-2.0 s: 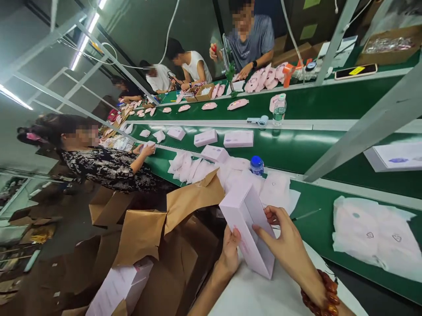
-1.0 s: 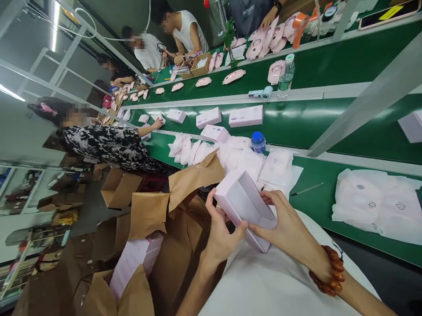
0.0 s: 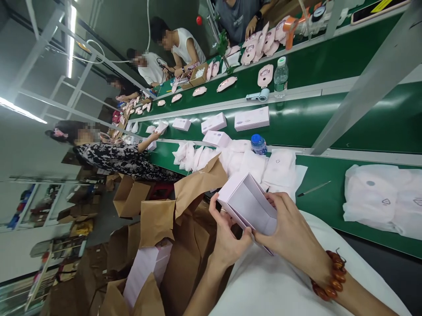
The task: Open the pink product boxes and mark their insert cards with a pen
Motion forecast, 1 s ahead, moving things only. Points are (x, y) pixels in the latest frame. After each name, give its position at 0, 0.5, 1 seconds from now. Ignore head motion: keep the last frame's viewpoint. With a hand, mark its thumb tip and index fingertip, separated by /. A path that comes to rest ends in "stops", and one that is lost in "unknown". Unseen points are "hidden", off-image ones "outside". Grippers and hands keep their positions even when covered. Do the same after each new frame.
pink box lid: (239, 207) (247, 220) (236, 214)
pink box base with printed product diagrams: (255, 206) (266, 215) (290, 236)
right hand: (254, 222)/(260, 198) (257, 225)/(259, 191) (306, 223)/(278, 204)

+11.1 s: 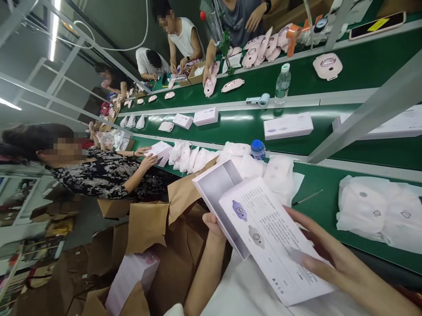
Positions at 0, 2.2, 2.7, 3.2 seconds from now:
pink box lid: (221, 195) (251, 239) (252, 241) (262, 238)
pink box base with printed product diagrams: (274, 239) (292, 251) (294, 255) (300, 247)
clear ballpoint pen: (308, 197) (345, 232) (352, 238) (380, 225)
left hand: (216, 216)/(228, 203) (251, 238)/(278, 228) (252, 238)/(279, 216) (260, 221)/(272, 209)
right hand: (292, 237)/(277, 209) (283, 218)/(295, 242) (286, 223)/(301, 248) (347, 200)/(328, 196)

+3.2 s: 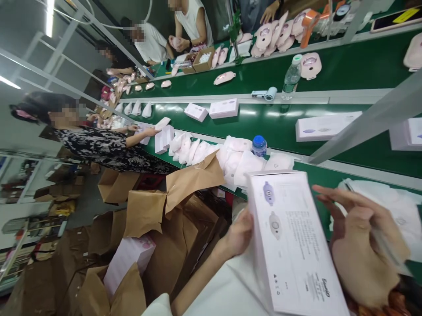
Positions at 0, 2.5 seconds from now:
pink box lid: (255, 233) (205, 136)
pink box base with printed product diagrams: (291, 244) (202, 130)
clear ballpoint pen: (376, 230) (306, 192)
left hand: (255, 216)/(268, 206) (167, 217)/(142, 227)
right hand: (345, 204)/(326, 197) (260, 193)/(259, 187)

